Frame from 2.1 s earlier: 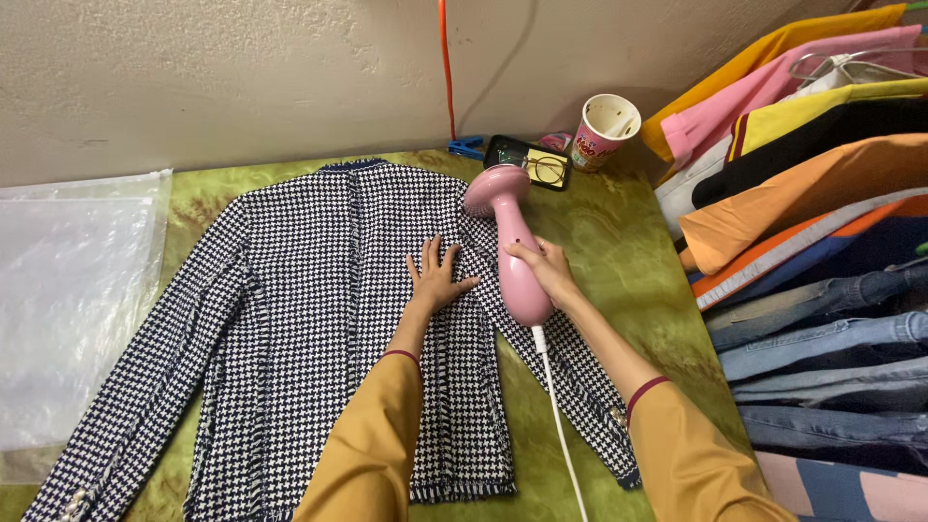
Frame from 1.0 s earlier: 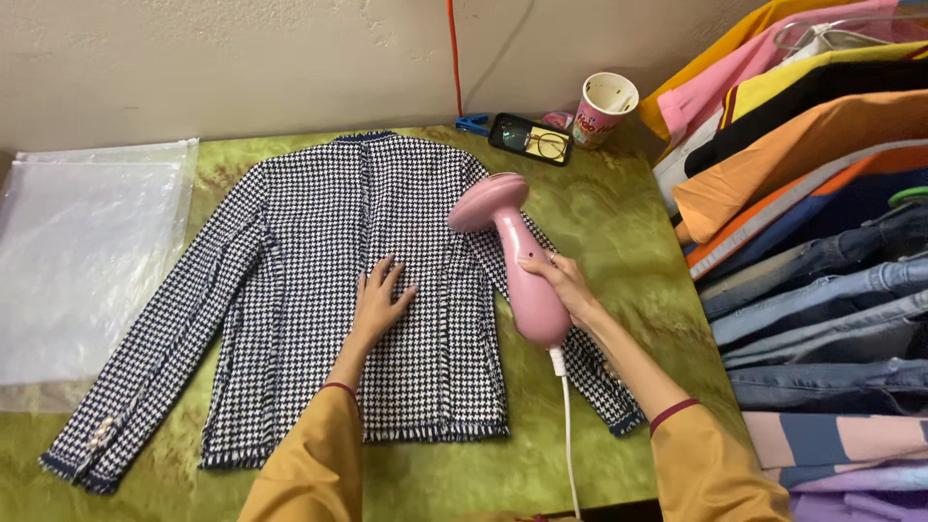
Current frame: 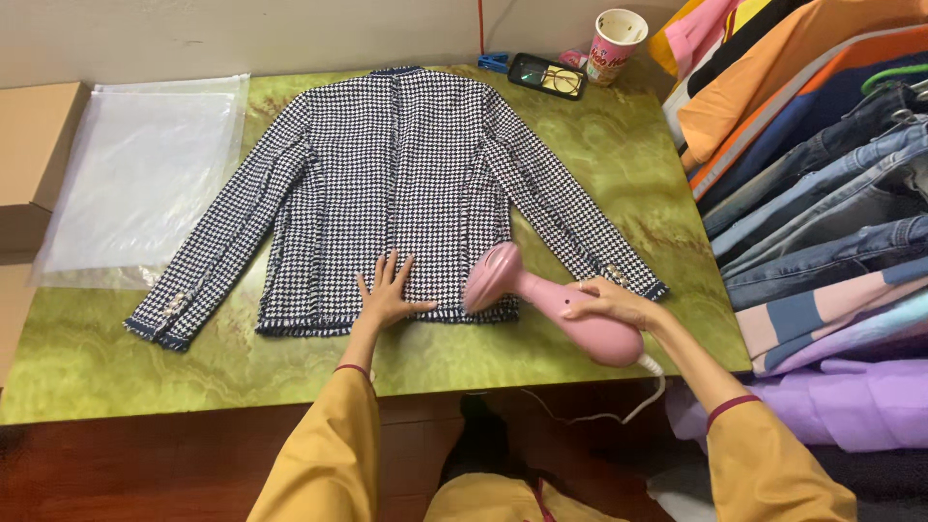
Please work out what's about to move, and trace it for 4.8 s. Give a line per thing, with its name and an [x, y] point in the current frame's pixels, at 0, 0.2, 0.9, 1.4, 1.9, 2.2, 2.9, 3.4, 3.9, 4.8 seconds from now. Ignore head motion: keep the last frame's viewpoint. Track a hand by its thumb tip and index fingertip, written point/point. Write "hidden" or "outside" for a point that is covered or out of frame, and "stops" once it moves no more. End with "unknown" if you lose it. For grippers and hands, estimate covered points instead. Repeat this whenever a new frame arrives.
pink handheld garment steamer: [558, 302] [521, 296] [503, 265] [493, 239] [480, 190] [465, 154] [462, 98] [450, 99] [419, 103] [409, 155]
left hand: [438, 308]/[412, 257] [440, 308]/[413, 257] [437, 290]/[439, 224] [442, 241]/[444, 194] [439, 243]/[446, 199] [438, 245]/[445, 198] [430, 203]/[421, 167] [431, 202]/[421, 168] [407, 173]/[392, 140] [390, 172]/[395, 155]
right hand: [565, 321]/[551, 306] [526, 316]/[513, 300] [492, 264]/[497, 264] [483, 236]/[494, 237] [471, 184]/[480, 194] [451, 147]/[460, 158] [451, 91]/[460, 105] [441, 93]/[449, 108] [407, 97]/[419, 106] [394, 147]/[409, 160]

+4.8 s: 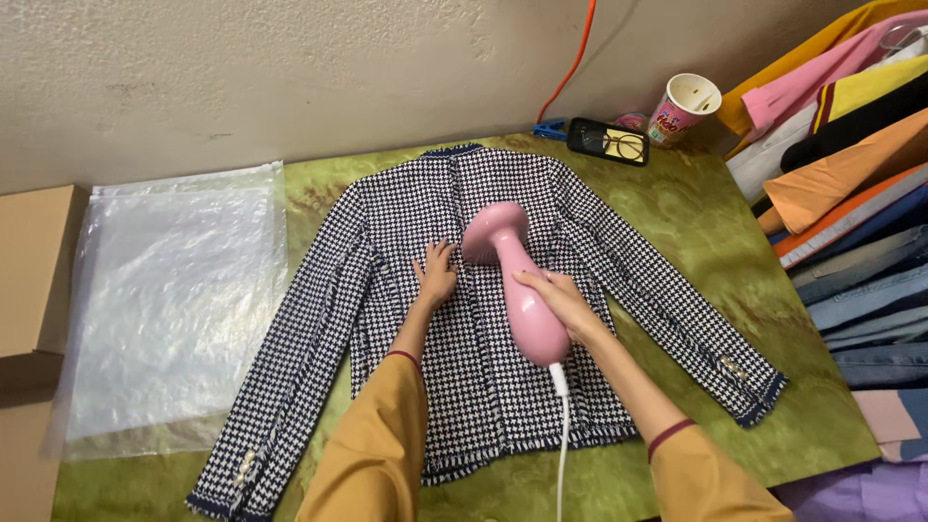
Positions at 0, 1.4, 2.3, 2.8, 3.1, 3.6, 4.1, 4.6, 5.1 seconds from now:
pink handheld garment steamer: [521, 281] [600, 436] [627, 480] [627, 411] [684, 460] [581, 428] outside [461, 493] [465, 387]
left hand: [453, 265]/[456, 245] [491, 357]/[478, 323] [495, 374]/[488, 349] [517, 421]/[495, 358] [514, 419]/[494, 355] [544, 383]/[527, 385] outside/[460, 511] [502, 504]/[471, 477] [499, 392]/[466, 376]
right hand: [511, 280]/[513, 281] [595, 443]/[587, 432] [628, 500]/[610, 475] [625, 418]/[613, 401] [689, 468]/[669, 438] [581, 429]/[570, 412] [536, 398]/[527, 373] [543, 407]/[534, 377] [538, 387]/[536, 370]

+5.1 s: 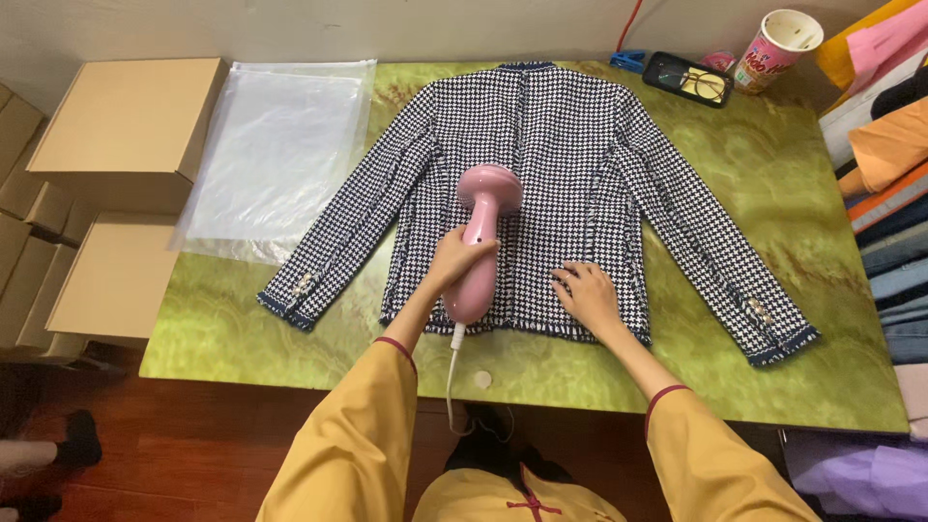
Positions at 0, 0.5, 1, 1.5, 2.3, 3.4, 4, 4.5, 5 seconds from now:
pink handheld garment steamer: [480, 244] [492, 199] [508, 180] [520, 153] [533, 115] [479, 134] [451, 130] [481, 155] [482, 185]
left hand: [506, 248]/[485, 241] [516, 198]/[495, 198] [534, 177]/[511, 181] [547, 149]/[521, 154] [556, 112]/[531, 117] [500, 129]/[479, 138] [474, 121]/[452, 133] [505, 149]/[483, 154] [508, 182]/[487, 186]
right hand: [552, 285]/[554, 272] [547, 242]/[556, 216] [554, 219]/[567, 192] [549, 215]/[577, 170] [541, 197]/[573, 173] [544, 180]/[549, 159] [544, 181]/[549, 161] [550, 199]/[554, 179] [545, 217]/[554, 195]

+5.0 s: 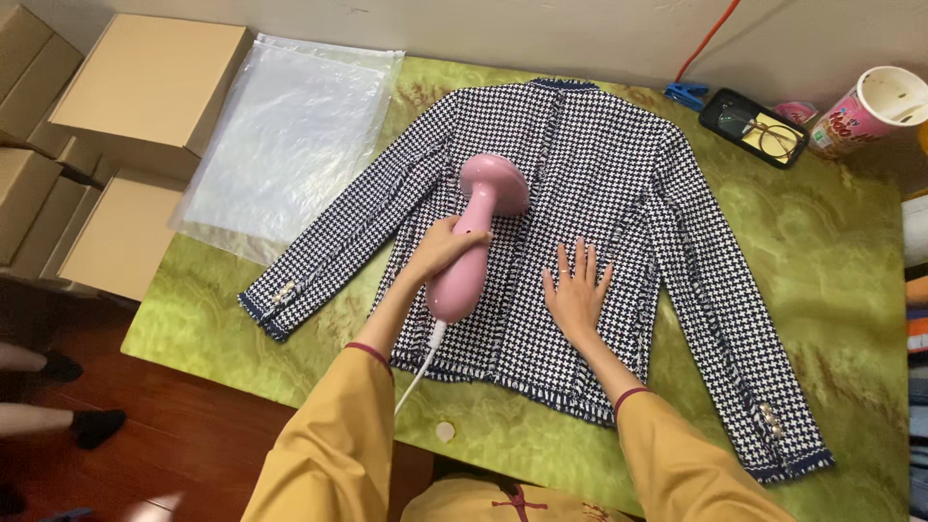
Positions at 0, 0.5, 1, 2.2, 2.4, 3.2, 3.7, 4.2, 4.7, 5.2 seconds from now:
pink handheld garment steamer: [471, 238] [450, 283] [422, 328] [399, 348] [407, 339] [418, 232] [421, 248] [382, 308] [360, 348] [346, 379]
left hand: [498, 244]/[480, 235] [478, 296]/[461, 284] [449, 349]/[440, 330] [425, 362]/[408, 349] [430, 348]/[416, 329] [443, 234]/[428, 229] [442, 247]/[427, 241] [406, 312]/[396, 294] [382, 357]/[376, 337] [367, 392]/[363, 368]
right hand: [545, 271]/[561, 247] [514, 293]/[530, 266] [506, 309]/[524, 284] [475, 336]/[520, 285] [481, 328]/[525, 282] [484, 339]/[521, 275] [483, 340]/[519, 276] [473, 338]/[505, 285] [473, 339]/[500, 303] [468, 363]/[493, 315]

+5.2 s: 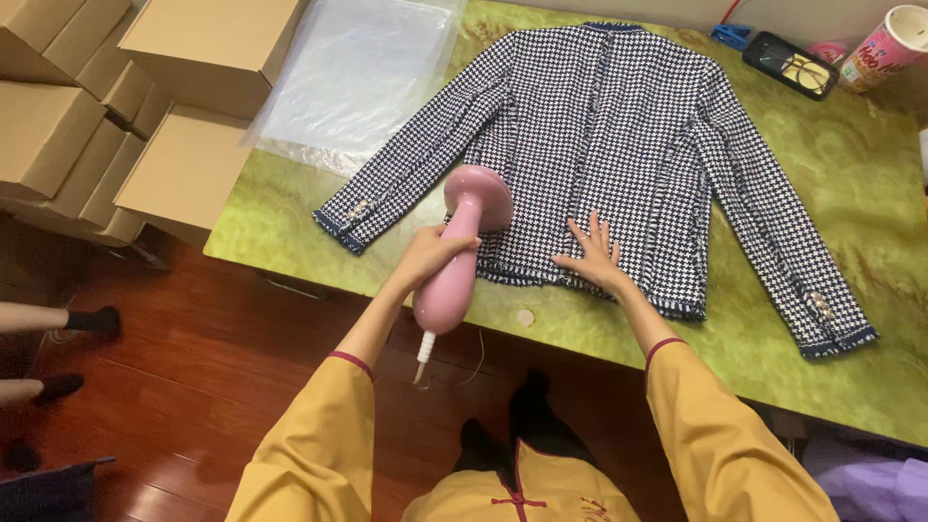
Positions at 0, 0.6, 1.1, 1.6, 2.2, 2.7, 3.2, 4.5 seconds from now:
pink handheld garment steamer: [458, 246] [460, 258] [566, 276] [559, 222] [550, 200] [579, 166] [570, 111] [460, 79]
left hand: [485, 250]/[467, 244] [497, 262]/[472, 256] [507, 225]/[491, 199] [505, 252]/[480, 201] [486, 228]/[475, 174] [490, 194]/[490, 164] [490, 208]/[499, 148] [475, 78]/[468, 86]
right hand: [549, 259]/[568, 220] [513, 255]/[509, 245] [568, 314]/[579, 268] [558, 240]/[564, 218] [553, 227]/[555, 198] [578, 170]/[586, 164] [567, 115]/[575, 112] [505, 141]/[513, 128]

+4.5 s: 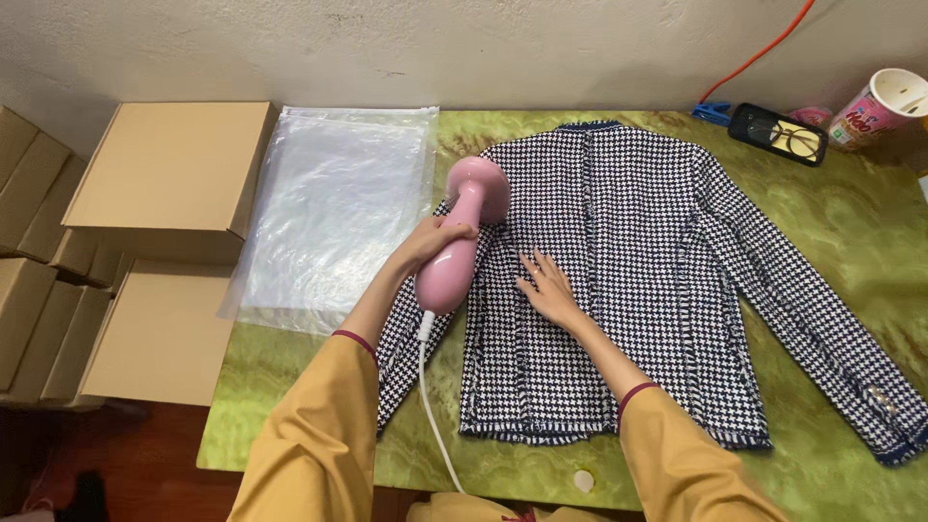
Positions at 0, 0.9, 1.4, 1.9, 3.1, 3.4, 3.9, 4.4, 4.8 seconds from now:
pink handheld garment steamer: [460, 233] [444, 238] [429, 252] [423, 273] [337, 372] [332, 388] [324, 395] [342, 395] [301, 437]
left hand: [479, 237]/[468, 233] [461, 244]/[455, 240] [446, 258]/[441, 252] [440, 283]/[432, 271] [353, 383]/[353, 372] [350, 384]/[350, 382] [347, 385]/[350, 382] [366, 387]/[361, 384] [325, 432]/[314, 439]
right hand: [515, 278]/[518, 256] [511, 290]/[516, 264] [500, 268]/[510, 248] [484, 266]/[499, 240] [454, 281]/[463, 252] [421, 309]/[428, 275] stops

